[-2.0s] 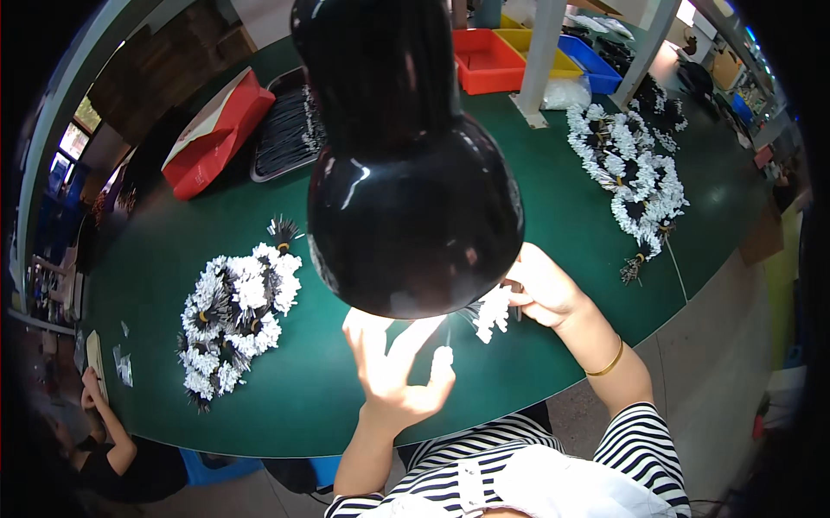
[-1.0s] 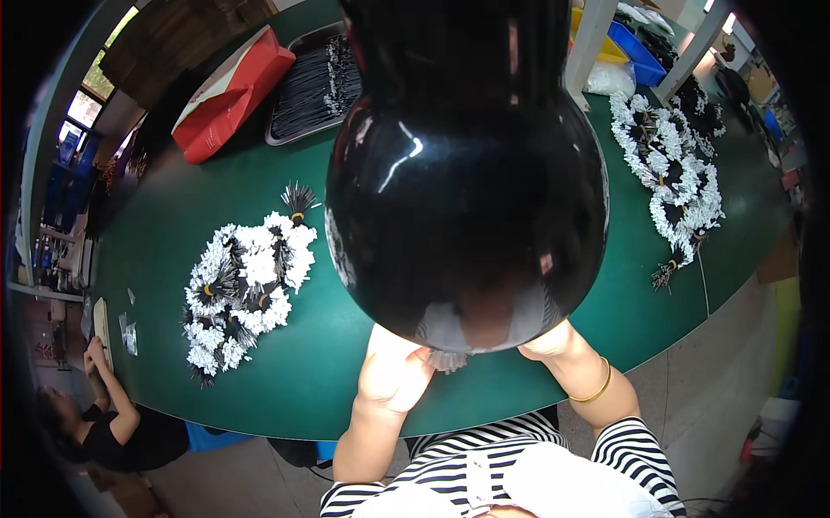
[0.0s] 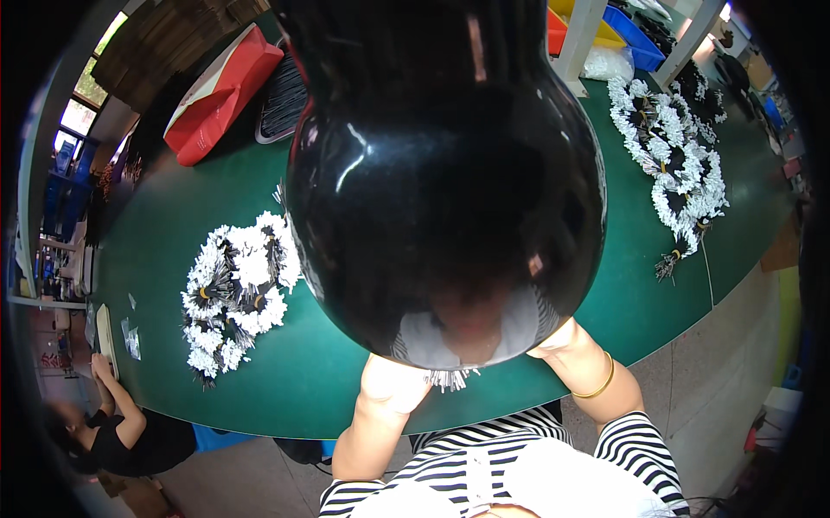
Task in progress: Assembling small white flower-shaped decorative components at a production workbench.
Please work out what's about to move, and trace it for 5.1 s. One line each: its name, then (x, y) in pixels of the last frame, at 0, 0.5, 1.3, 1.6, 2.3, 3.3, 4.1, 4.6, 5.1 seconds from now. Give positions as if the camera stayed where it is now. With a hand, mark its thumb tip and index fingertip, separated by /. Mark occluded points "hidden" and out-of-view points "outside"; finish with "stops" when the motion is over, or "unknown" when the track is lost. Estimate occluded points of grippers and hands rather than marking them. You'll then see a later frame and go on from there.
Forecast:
black wire bundle with white connectors: (451, 377) (459, 378) (456, 373) (451, 370) (454, 368) (448, 356) (467, 365) (477, 363) (449, 360)
left hand: (410, 321)/(435, 310) (433, 335)/(427, 299) (437, 349)/(400, 292) (412, 366)/(394, 278) (447, 337)/(437, 319) (453, 343)/(441, 307) (470, 340)/(466, 331) (474, 344)/(471, 319) (429, 356)/(414, 284)
right hand: (473, 319)/(452, 257) (467, 311)/(454, 254) (455, 332)/(451, 276) (472, 320)/(460, 286) (479, 331)/(459, 245) (460, 320)/(457, 258) (471, 302)/(480, 306) (477, 295)/(486, 296) (468, 304)/(457, 287)

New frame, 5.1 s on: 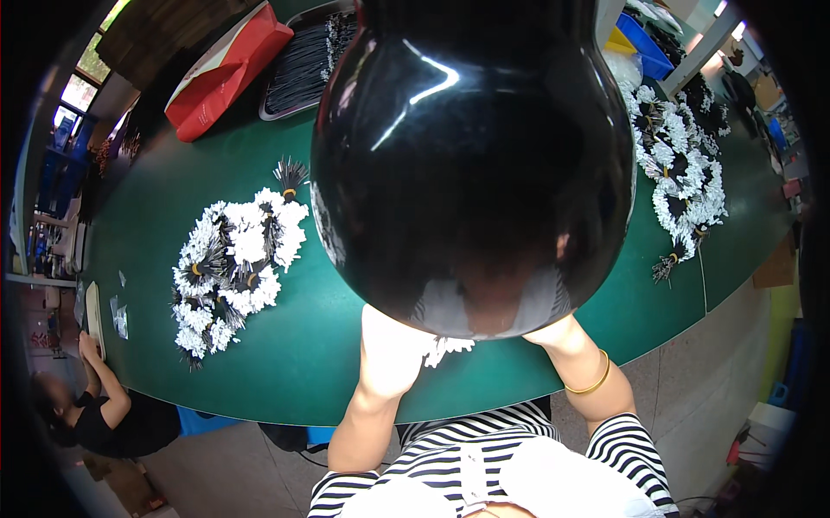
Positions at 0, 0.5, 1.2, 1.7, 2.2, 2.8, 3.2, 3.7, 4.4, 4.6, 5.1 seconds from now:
black wire bundle with white connectors: (447, 347) (430, 349) (437, 352) (466, 354) (470, 344) (442, 355) (431, 364) hidden hidden hidden (418, 354)
left hand: (428, 341)/(415, 268) (406, 358)/(379, 255) (405, 373)/(419, 296) (469, 321)/(462, 311) (467, 328)/(457, 290) (414, 309)/(407, 279) (416, 317)/(401, 271) (406, 310)/(391, 272) (409, 310)/(416, 281) (426, 311)/(432, 288) (409, 317)/(374, 263)
right hand: (470, 290)/(459, 272) (486, 295)/(500, 300) (488, 303)/(483, 290) (472, 304)/(466, 288) (474, 281)/(471, 258) (470, 288)/(462, 276) (468, 297)/(458, 272) (468, 292)/(460, 280) (468, 290)/(460, 275) (465, 288)/(458, 273) (462, 286)/(458, 264)

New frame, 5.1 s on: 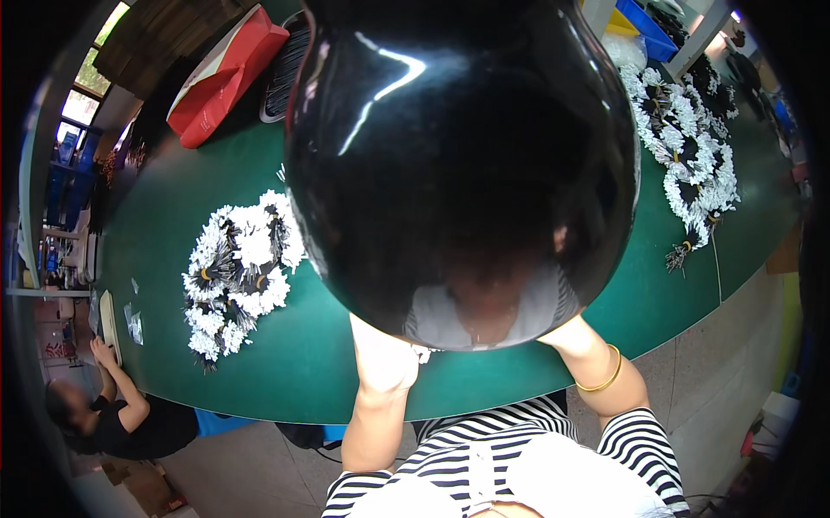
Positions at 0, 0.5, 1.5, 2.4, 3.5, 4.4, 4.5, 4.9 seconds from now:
black wire bundle with white connectors: (424, 354) (420, 345) (416, 340) (454, 363) (455, 355) (425, 335) (428, 332) (427, 344)
left hand: (413, 316)/(377, 262) (404, 326)/(368, 267) (385, 334)/(365, 276) (428, 323)/(419, 282) (431, 335)/(419, 277) (418, 303)/(412, 278) (414, 295)/(414, 281) (411, 305)/(410, 290)
right hand: (466, 282)/(462, 260) (497, 262)/(483, 236) (489, 271)/(496, 275) (470, 303)/(471, 259) (476, 285)/(502, 278) (494, 264)/(495, 259) (491, 277)/(495, 275) (485, 281)/(494, 283)

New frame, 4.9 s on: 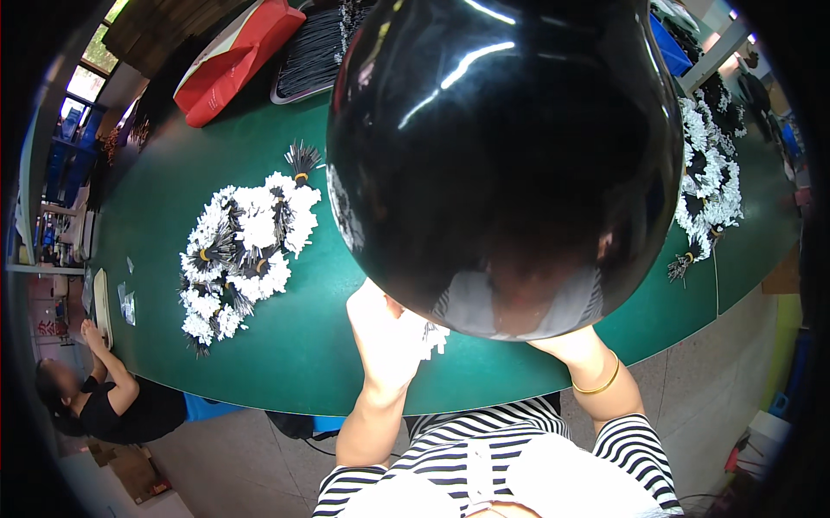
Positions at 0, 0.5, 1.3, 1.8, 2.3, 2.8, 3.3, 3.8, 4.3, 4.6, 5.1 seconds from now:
black wire bundle with white connectors: (433, 337) (431, 346) (438, 354) (450, 358) (436, 354) (451, 359) (446, 361) (449, 362) (436, 354) stops
left hand: (419, 296)/(420, 281) (420, 337)/(396, 271) (413, 344)/(391, 252) (417, 351)/(402, 251) (424, 303)/(425, 287) (440, 309)/(432, 272) (429, 331)/(416, 258) (427, 353)/(403, 249) (421, 363)/(384, 258) (419, 361)/(397, 269) (422, 355)/(394, 267)
right hand: (495, 277)/(503, 279) (496, 290)/(512, 296) (493, 283)/(481, 242) (516, 319)/(477, 213) (493, 306)/(473, 273) (480, 288)/(474, 269) (482, 286)/(476, 259) (481, 293)/(475, 269) (514, 264)/(508, 249) (493, 284)/(499, 280) (488, 291)/(500, 286)

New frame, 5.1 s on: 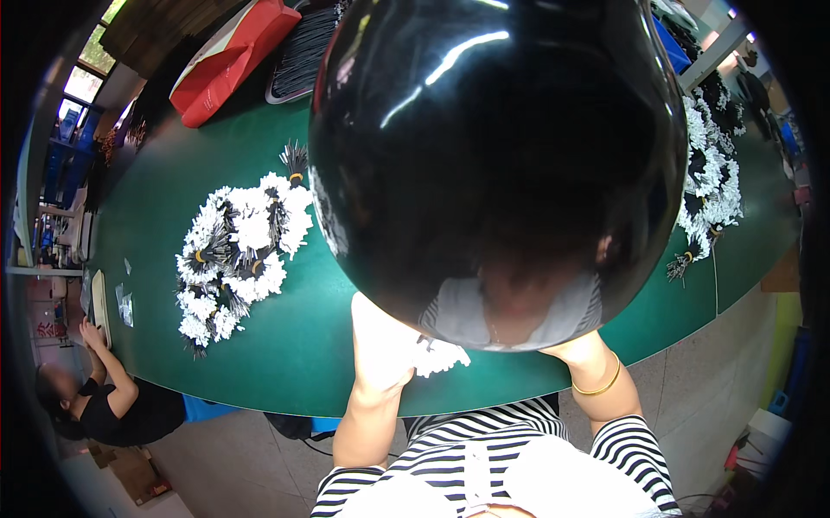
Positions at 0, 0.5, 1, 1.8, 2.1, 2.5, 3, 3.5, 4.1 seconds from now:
black wire bundle with white connectors: (440, 354) (458, 347) (471, 343) (443, 327) (440, 317) (438, 309) (449, 319) (444, 318) (451, 326)
left hand: (419, 355)/(391, 266) (413, 362)/(421, 280) (434, 320)/(453, 267) (432, 309)/(435, 268) (433, 290)/(448, 265) (439, 300)/(446, 259) (459, 305)/(464, 275) (425, 292)/(447, 260) (441, 309)/(449, 259)
right hand: (486, 291)/(497, 285) (480, 284)/(473, 223) (486, 283)/(468, 233) (497, 275)/(485, 219) (499, 272)/(500, 210) (506, 259)/(508, 198) (505, 279)/(507, 215) (518, 297)/(514, 208) (486, 273)/(491, 211)

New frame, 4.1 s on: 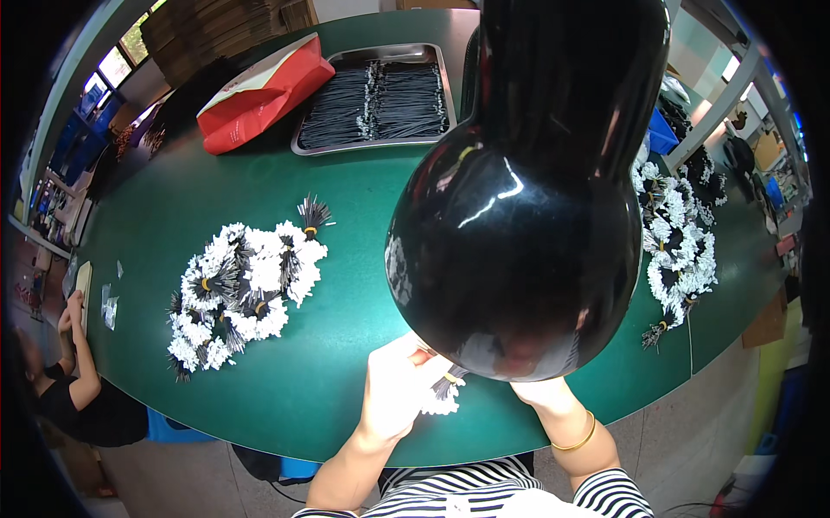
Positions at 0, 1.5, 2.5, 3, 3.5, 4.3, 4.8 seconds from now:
black wire bundle with white connectors: (445, 385) (434, 384) (434, 378) (430, 384) (427, 386) (441, 382) (441, 374)
left hand: (439, 369)/(449, 326) (421, 389)/(413, 323) (435, 349)/(428, 331) (425, 343)/(434, 342) (422, 337)/(424, 345) (444, 356)/(444, 342) (454, 359)/(449, 346)
right hand: (478, 341)/(487, 287) (474, 345)/(478, 342) (468, 340)/(465, 333) (472, 345)/(469, 338) (477, 347)/(475, 341) (468, 355)/(468, 343) (470, 355)/(464, 341)

